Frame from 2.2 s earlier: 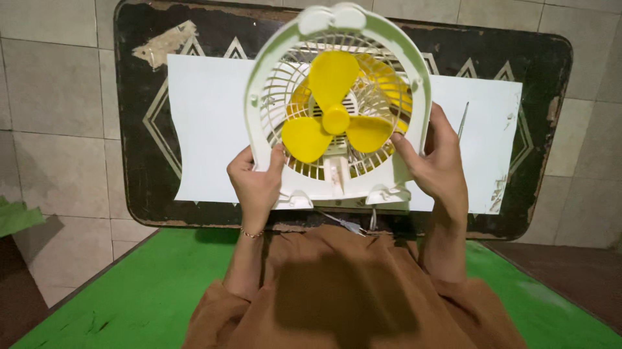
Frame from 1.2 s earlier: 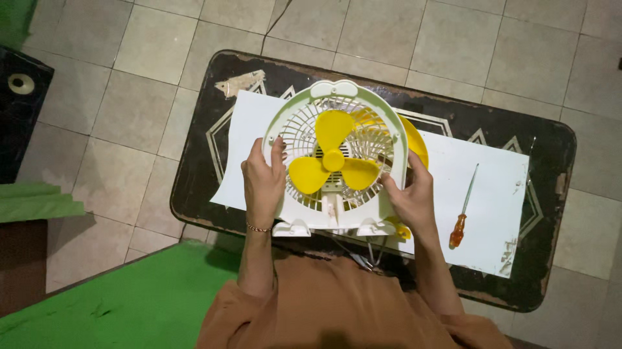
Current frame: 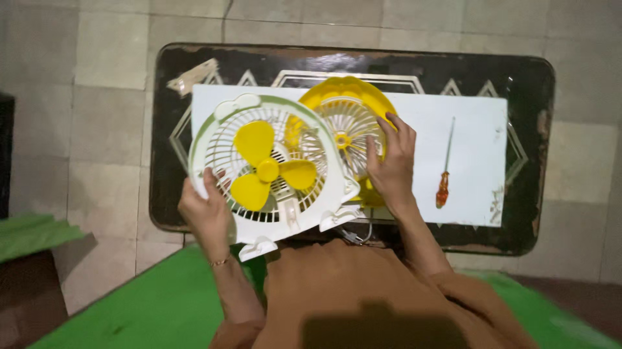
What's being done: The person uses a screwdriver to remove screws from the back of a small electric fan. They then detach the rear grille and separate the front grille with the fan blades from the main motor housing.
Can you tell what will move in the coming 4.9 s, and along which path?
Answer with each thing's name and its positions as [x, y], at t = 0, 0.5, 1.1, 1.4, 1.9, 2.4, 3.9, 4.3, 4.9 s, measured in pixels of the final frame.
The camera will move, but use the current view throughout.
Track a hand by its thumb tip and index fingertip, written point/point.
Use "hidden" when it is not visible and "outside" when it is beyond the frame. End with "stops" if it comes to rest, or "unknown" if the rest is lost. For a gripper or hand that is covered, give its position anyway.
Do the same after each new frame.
white fan housing with yellow blades: [268, 172] [263, 173] [270, 177] [273, 176] [273, 179] [279, 177] [301, 181] [311, 164] [324, 154]
yellow fan grille: [343, 141] [353, 134] [425, 112] [444, 104] [445, 102] [446, 114] stops
orange-handled screwdriver: [446, 171] [446, 171] hidden hidden hidden hidden [304, 96] hidden hidden
left hand: [208, 171]/[211, 174] [210, 170]/[213, 169] [217, 167]/[218, 166] [220, 167]/[221, 166] [221, 168]/[222, 168] [227, 163]/[229, 167] [247, 167]/[248, 178] [252, 150]/[253, 159] [264, 155]/[269, 131]
right hand: [371, 140]/[380, 121] [395, 129]/[411, 110] [468, 116]/[491, 101] [487, 113]/[505, 98] [501, 129]/[498, 122] [508, 199]/[512, 191] [356, 95]/[353, 86] [372, 143]/[368, 131] [392, 134]/[384, 122]

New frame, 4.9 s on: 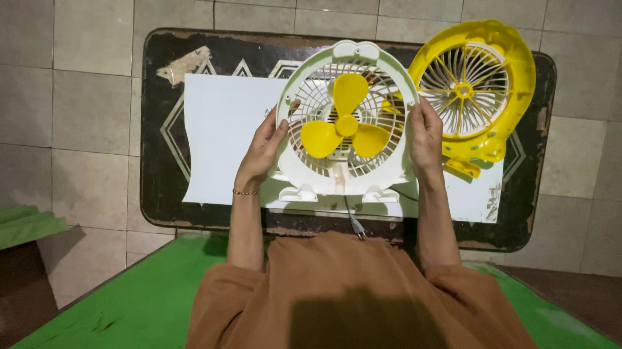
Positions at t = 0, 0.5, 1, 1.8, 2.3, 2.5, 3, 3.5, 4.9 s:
white fan housing with yellow blades: [346, 124] [344, 126] [342, 125] [335, 145] [320, 170] [311, 168] [330, 152] [351, 135] [354, 147]
orange-handled screwdriver: hidden hidden [354, 74] [354, 74] [354, 74] [342, 65] [398, 31] [344, 97] [389, 63]
left hand: [287, 123]/[291, 99] [281, 131]/[284, 109] [282, 127]/[284, 111] [283, 159]/[279, 133] [267, 187]/[263, 164] [263, 187]/[258, 165] [279, 163]/[273, 136] [300, 146]/[295, 117] [304, 156]/[301, 130]
right hand: [414, 106]/[405, 95] [422, 113]/[406, 93] [404, 113]/[404, 92] [398, 136]/[400, 114] [374, 98]/[373, 91] [364, 85]/[365, 68] [415, 72]/[416, 66] [368, 126]/[374, 119] [418, 119]/[421, 108]

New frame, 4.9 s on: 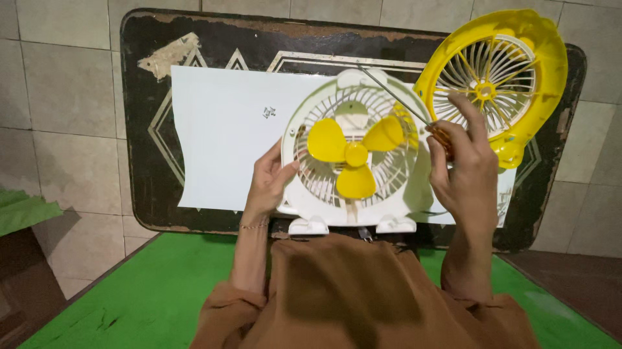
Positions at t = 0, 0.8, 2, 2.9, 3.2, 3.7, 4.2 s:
white fan housing with yellow blades: [356, 154] [358, 158] [355, 168] stops
orange-handled screwdriver: [425, 123] [419, 140] [336, 113] [322, 111] [303, 113] [301, 115] [300, 120]
left hand: [300, 163]/[297, 132] [307, 112]/[320, 113] [309, 117]/[311, 124] stops
right hand: [432, 139]/[437, 127] [443, 163]/[448, 147] [382, 139]/[384, 133] [371, 135]/[399, 144] [364, 138]/[381, 134] [360, 137]/[383, 132] [363, 145]/[374, 139]

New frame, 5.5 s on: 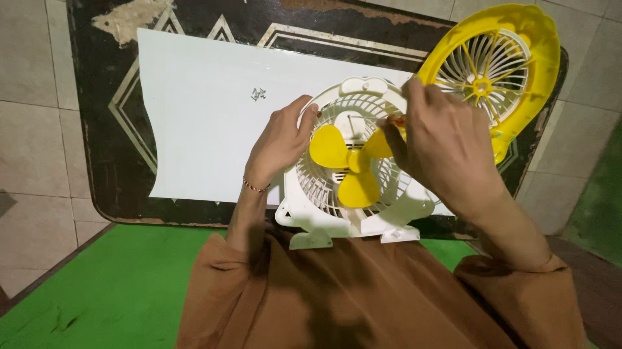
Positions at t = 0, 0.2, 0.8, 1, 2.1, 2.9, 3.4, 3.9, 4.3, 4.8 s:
orange-handled screwdriver: [392, 119] [391, 120] [392, 129] [390, 131] [380, 134] [385, 126] [387, 123] [386, 126] [386, 128] [391, 123]
right hand: [391, 115]/[416, 112] [386, 121]/[411, 132] [369, 130]/[408, 132] [373, 126]/[412, 141] [383, 148]/[383, 135] [388, 135]/[397, 128] [381, 122]/[406, 129] [378, 136]/[412, 123] [379, 140]/[410, 129] [378, 126]/[425, 127]

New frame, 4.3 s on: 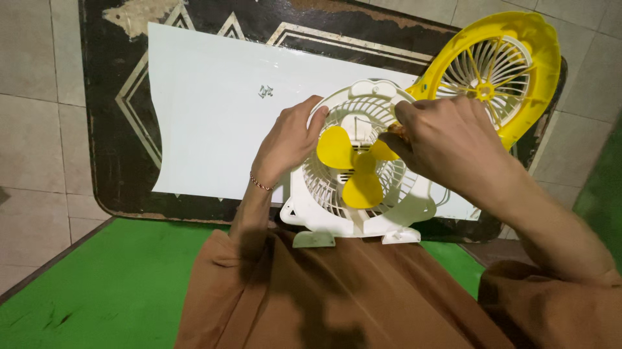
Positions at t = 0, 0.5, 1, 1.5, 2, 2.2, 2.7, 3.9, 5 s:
orange-handled screwdriver: [393, 127] [398, 122] [388, 129] [395, 125] [393, 127] [395, 126] [398, 121] [430, 134] [453, 131]
left hand: [325, 106]/[323, 106] [324, 107]/[322, 108] [323, 106]/[320, 111] [324, 105]/[322, 110] [325, 107]/[323, 110] [327, 108]/[324, 111] [327, 107]/[323, 111] [353, 120]/[361, 115] [358, 113]/[353, 114]
right hand: [385, 138]/[417, 128] [385, 125]/[431, 126] [389, 137]/[400, 125] [379, 126]/[415, 137] [389, 132]/[401, 129] [378, 132]/[421, 132] [397, 125]/[417, 122] [426, 135]/[437, 132] [455, 133]/[463, 136]

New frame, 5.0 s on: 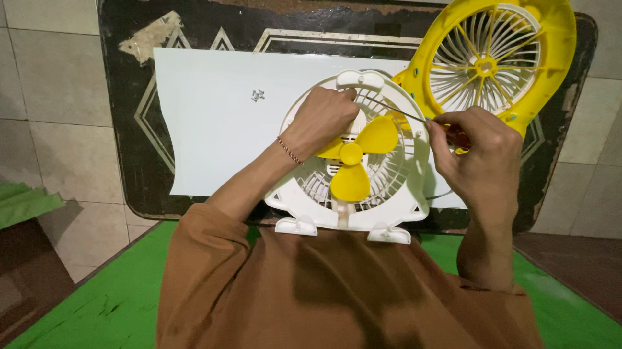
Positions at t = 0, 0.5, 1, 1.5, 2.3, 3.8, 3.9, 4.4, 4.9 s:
white fan housing with yellow blades: [351, 155] [351, 155] [351, 155] [351, 155] [351, 155] [362, 132] [363, 125] [367, 125] [365, 119]
orange-handled screwdriver: [428, 122] [418, 133] [404, 144] [406, 142] [382, 144] [419, 154] [420, 155] [427, 189] [406, 197]
small metal screw: hidden hidden [320, 118] [291, 116] [243, 99] hidden hidden hidden hidden
left hand: [345, 112]/[339, 114] [355, 116]/[351, 118] [309, 128]/[315, 119] [278, 127]/[284, 118] [241, 105]/[238, 102] [292, 139]/[293, 140] [295, 133]/[297, 132] [325, 152]/[338, 134] [326, 158]/[332, 138]
right hand: [430, 123]/[439, 126] [420, 134]/[428, 130] [411, 144]/[414, 140] [426, 141]/[421, 141] [397, 141]/[394, 139] [423, 173]/[431, 146] [429, 177]/[432, 150] [442, 193]/[445, 186] [415, 198]/[412, 194]

